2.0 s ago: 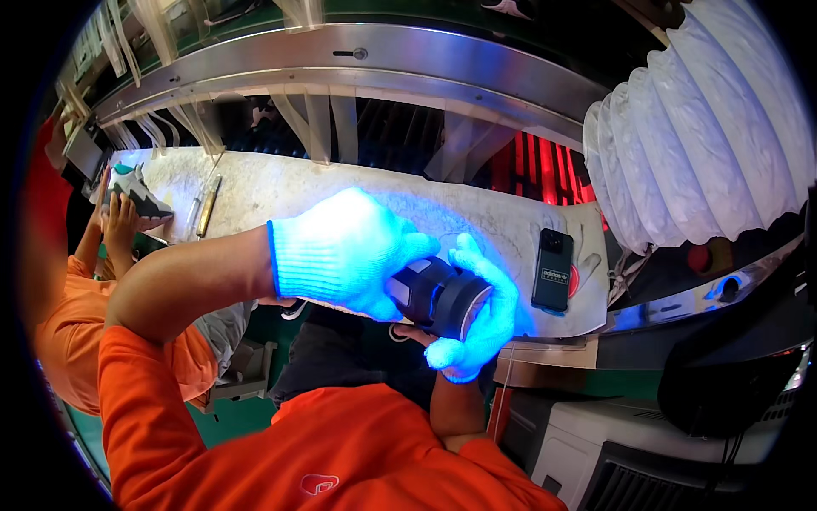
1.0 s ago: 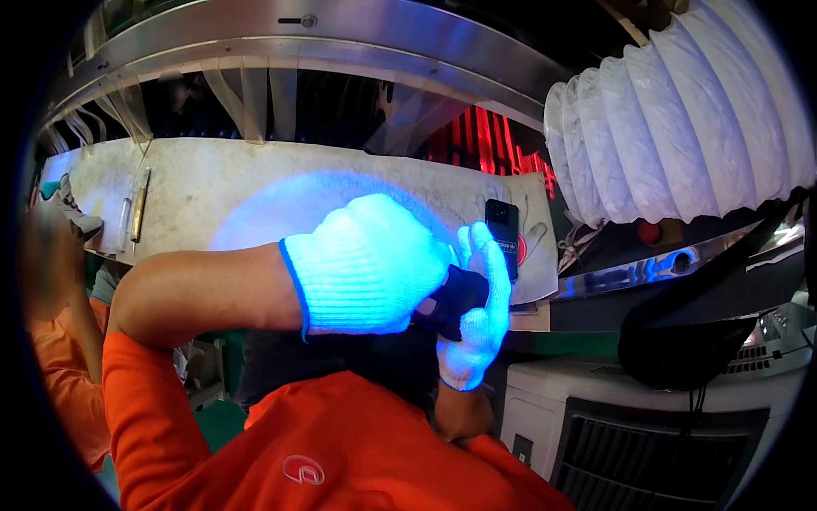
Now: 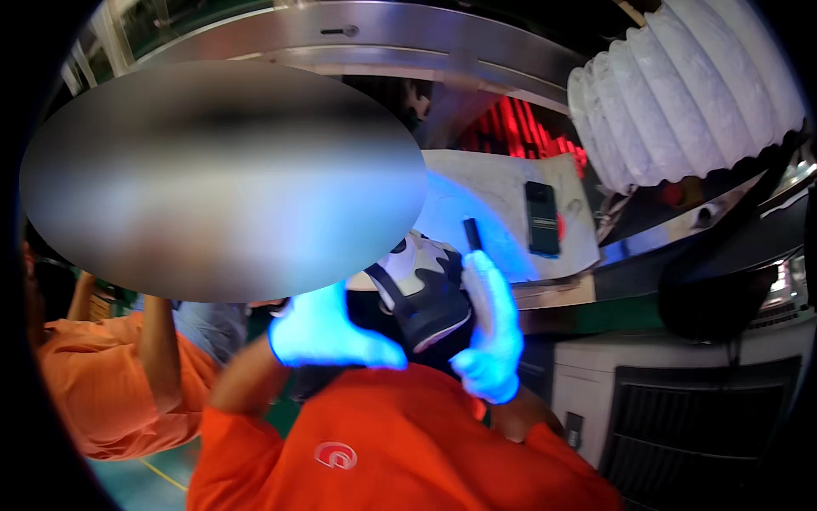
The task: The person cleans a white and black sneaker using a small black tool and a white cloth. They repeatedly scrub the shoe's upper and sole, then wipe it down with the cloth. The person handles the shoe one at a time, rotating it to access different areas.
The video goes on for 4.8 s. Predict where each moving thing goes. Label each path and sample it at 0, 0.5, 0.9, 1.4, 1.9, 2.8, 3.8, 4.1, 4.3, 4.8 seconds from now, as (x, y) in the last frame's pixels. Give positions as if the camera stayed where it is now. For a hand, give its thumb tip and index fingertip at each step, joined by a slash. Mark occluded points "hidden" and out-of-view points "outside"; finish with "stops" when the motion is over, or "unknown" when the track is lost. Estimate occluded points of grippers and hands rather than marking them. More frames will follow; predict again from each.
white and black sneaker: (419, 291) (376, 278) (372, 269) (364, 264) (357, 263) (358, 267) (355, 262) (361, 249) (390, 251) (396, 243)
black-handled knife: (474, 238) (467, 230) (432, 253) (419, 252) (409, 254) (418, 267) (416, 274) (421, 239) (475, 257) (478, 249)
left hand: (413, 364)/(398, 229) (365, 339)/(338, 233) (369, 336)/(339, 231) (376, 334)/(336, 234) (364, 322)/(333, 245) (354, 309)/(330, 249) (363, 298)/(327, 223) (349, 262)/(331, 210) (376, 257)/(368, 197) (355, 273)/(346, 213)
right hand: (459, 355)/(484, 262) (454, 234)/(475, 209) (478, 191)/(461, 196) (483, 190)/(453, 197) (467, 189)/(437, 201) (453, 209)/(435, 209) (439, 220)/(435, 220) (449, 177)/(444, 177) (506, 207)/(492, 216) (450, 212)/(444, 207)

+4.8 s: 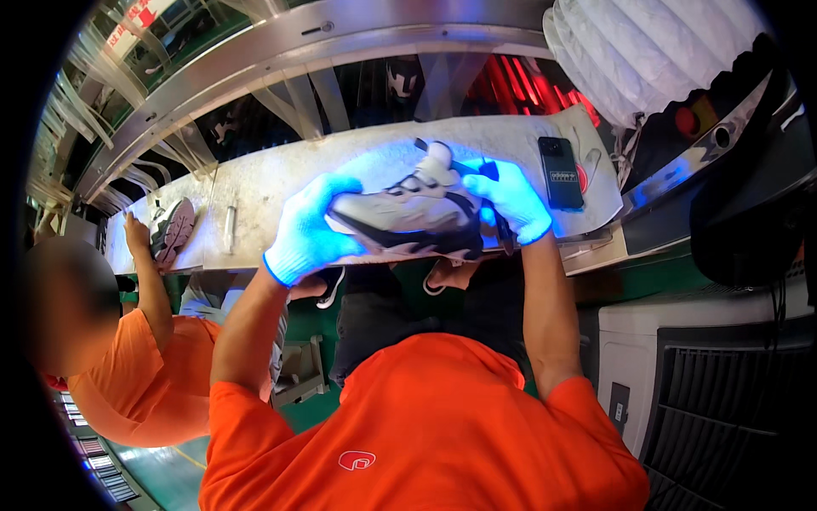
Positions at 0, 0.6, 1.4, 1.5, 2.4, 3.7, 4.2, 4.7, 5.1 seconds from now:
white and black sneaker: (411, 211) (422, 214) (420, 218) (420, 217) (420, 215) (414, 213) (415, 229) stops
black-handled knife: (498, 211) (481, 205) (466, 207) (466, 204) (482, 198) (506, 180) (512, 187) stops
left hand: (372, 242)/(357, 186) (407, 255)/(407, 168) (411, 259)/(415, 180) (416, 260)/(418, 180) (432, 258)/(431, 186) (426, 258)/(425, 194) (420, 277)/(422, 226) (419, 281)/(425, 227) (416, 267)/(426, 221)
right hand: (463, 176)/(459, 174) (455, 158)/(455, 163) (530, 156)/(490, 168) (527, 153)/(487, 165) (525, 135)/(495, 149) (484, 146)/(488, 156) (463, 271)/(442, 233) (447, 277)/(438, 250) (431, 265)/(429, 227)

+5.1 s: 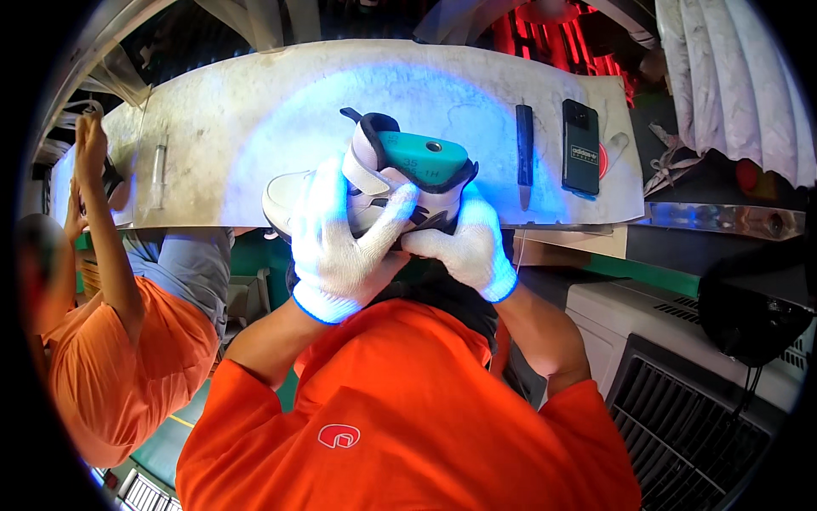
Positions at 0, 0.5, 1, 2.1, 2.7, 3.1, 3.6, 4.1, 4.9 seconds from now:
white and black sneaker: (386, 192) (394, 173) (373, 174) (389, 176) (371, 170) (379, 207) (384, 184) (384, 116) (380, 103)
black-handled knife: (525, 153) (525, 153) (525, 153) (525, 153) (525, 153) (525, 153) (525, 153) (523, 128) (454, 152)
left hand: (387, 239)/(413, 190) (404, 228)/(416, 157) (329, 255)/(288, 151) (398, 222)/(351, 151) (277, 190)/(269, 157) (330, 192)/(274, 113) (327, 149)/(305, 104) (360, 164)/(333, 84) (352, 153)/(330, 84)
right hand: (408, 242)/(409, 186) (523, 163)/(471, 132) (414, 196)/(435, 152) (413, 202)/(433, 154) (419, 177)/(427, 134) (401, 239)/(415, 167) (406, 241)/(434, 147) (500, 137)/(535, 117) (440, 157)/(447, 160)

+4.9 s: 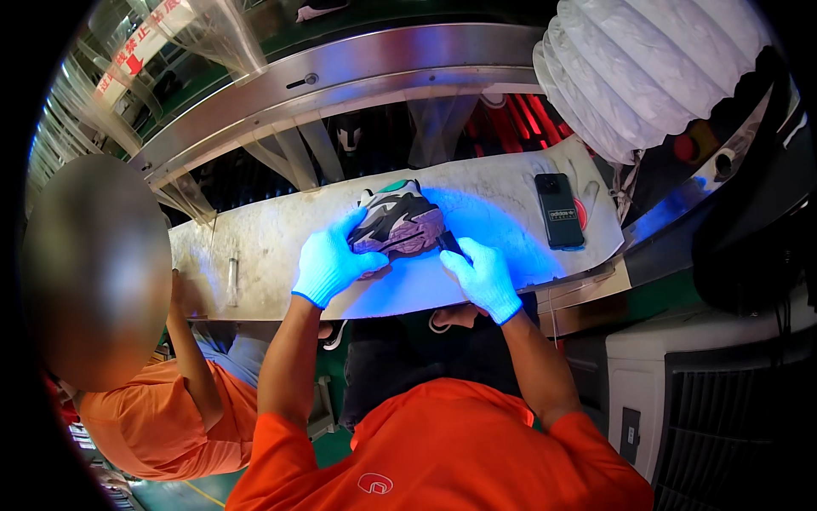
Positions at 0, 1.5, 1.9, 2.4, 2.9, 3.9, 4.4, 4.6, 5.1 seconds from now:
black-handled knife: (451, 245) (497, 255) stops
black and pink shoe sole: hidden hidden outside outside outside (429, 20) (405, 60) (417, 250) (423, 267)
left hand: (381, 260)/(358, 212) (364, 267)/(347, 251) (357, 273)/(341, 258) (364, 275)/(346, 255) (366, 273)/(350, 256) (406, 306)/(358, 263) (405, 298)/(357, 261) (401, 301)/(358, 265) (378, 335)/(381, 318)

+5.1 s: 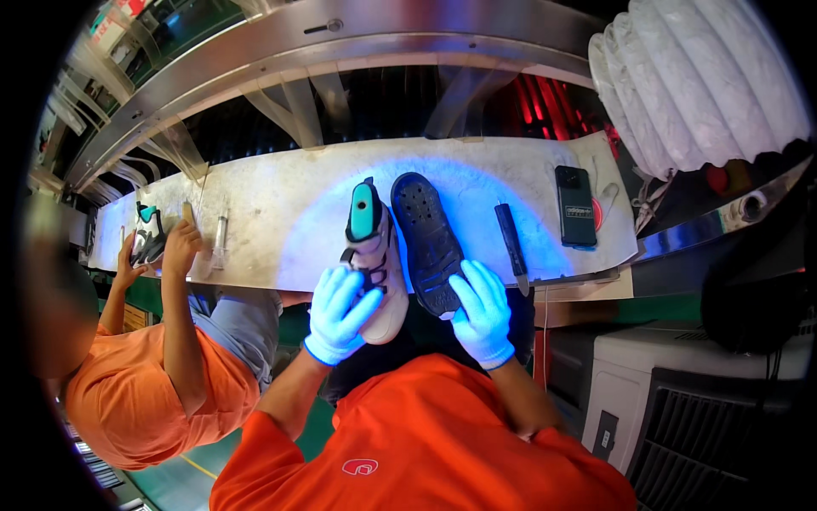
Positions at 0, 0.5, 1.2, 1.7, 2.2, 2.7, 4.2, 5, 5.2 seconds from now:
sneaker upper on a green last: (375, 262) (409, 252) (402, 282) (405, 282) (403, 282) (405, 278) (398, 271) (384, 272) (382, 268)
black and pink shoe sole: (428, 245) (444, 330) (417, 349) (421, 347) (418, 346) (415, 348) (380, 335) (369, 327) (373, 320)
left hand: (373, 314)/(378, 297) (422, 289)/(396, 240) (420, 365)/(393, 339) (425, 356)/(397, 353) (415, 353)/(390, 354) (407, 356)/(380, 348) (373, 356)/(372, 292) (374, 340)/(355, 293) (360, 327)/(343, 280)
right hand: (457, 304)/(455, 278) (468, 313)/(469, 273) (422, 353)/(434, 329) (417, 353)/(436, 342) (417, 351)/(432, 341) (405, 354)/(433, 309) (365, 340)/(406, 284) (341, 335)/(381, 280) (356, 336)/(397, 281)

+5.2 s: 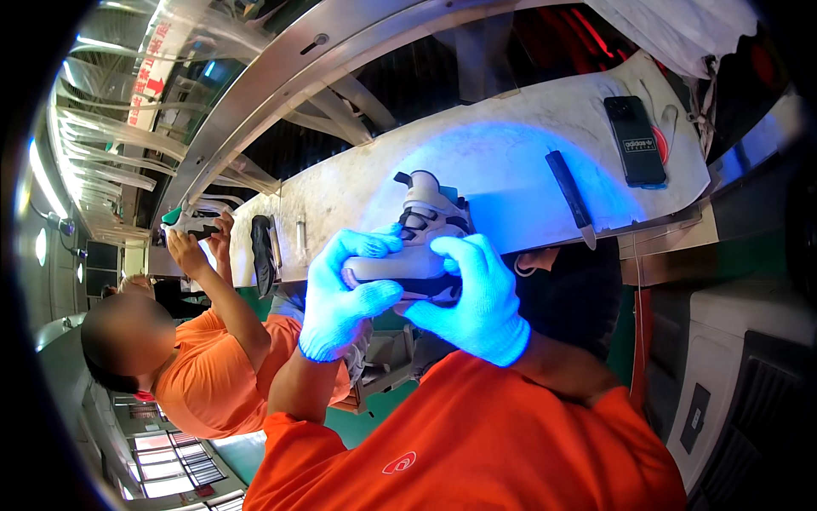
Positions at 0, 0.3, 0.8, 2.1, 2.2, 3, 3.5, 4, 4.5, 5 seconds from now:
sneaker upper on a green last: (419, 238) (424, 239) (412, 231) (411, 221) (410, 220) (403, 218) (408, 213) (423, 212) (414, 215) (415, 214)
black and pink shoe sole: (419, 289) (422, 293) (408, 282) (406, 267) (406, 265) (400, 257) (402, 254) (410, 254) (411, 255) (421, 256)
left hand: (397, 295)/(382, 254) (398, 296)/(383, 254) (385, 287)/(373, 248) (381, 282)/(371, 238) (380, 281)/(369, 239) (374, 253)/(370, 216) (401, 244)/(381, 212) (379, 273)/(401, 217) (388, 257)/(376, 190) (417, 253)/(385, 211)
right hand: (407, 307)/(435, 248) (415, 312)/(434, 263) (401, 295)/(418, 235) (413, 285)/(436, 248) (413, 282)/(436, 246) (400, 270)/(420, 227) (403, 267)/(427, 215) (425, 276)/(450, 225) (418, 270)/(438, 218) (415, 271)/(435, 217)

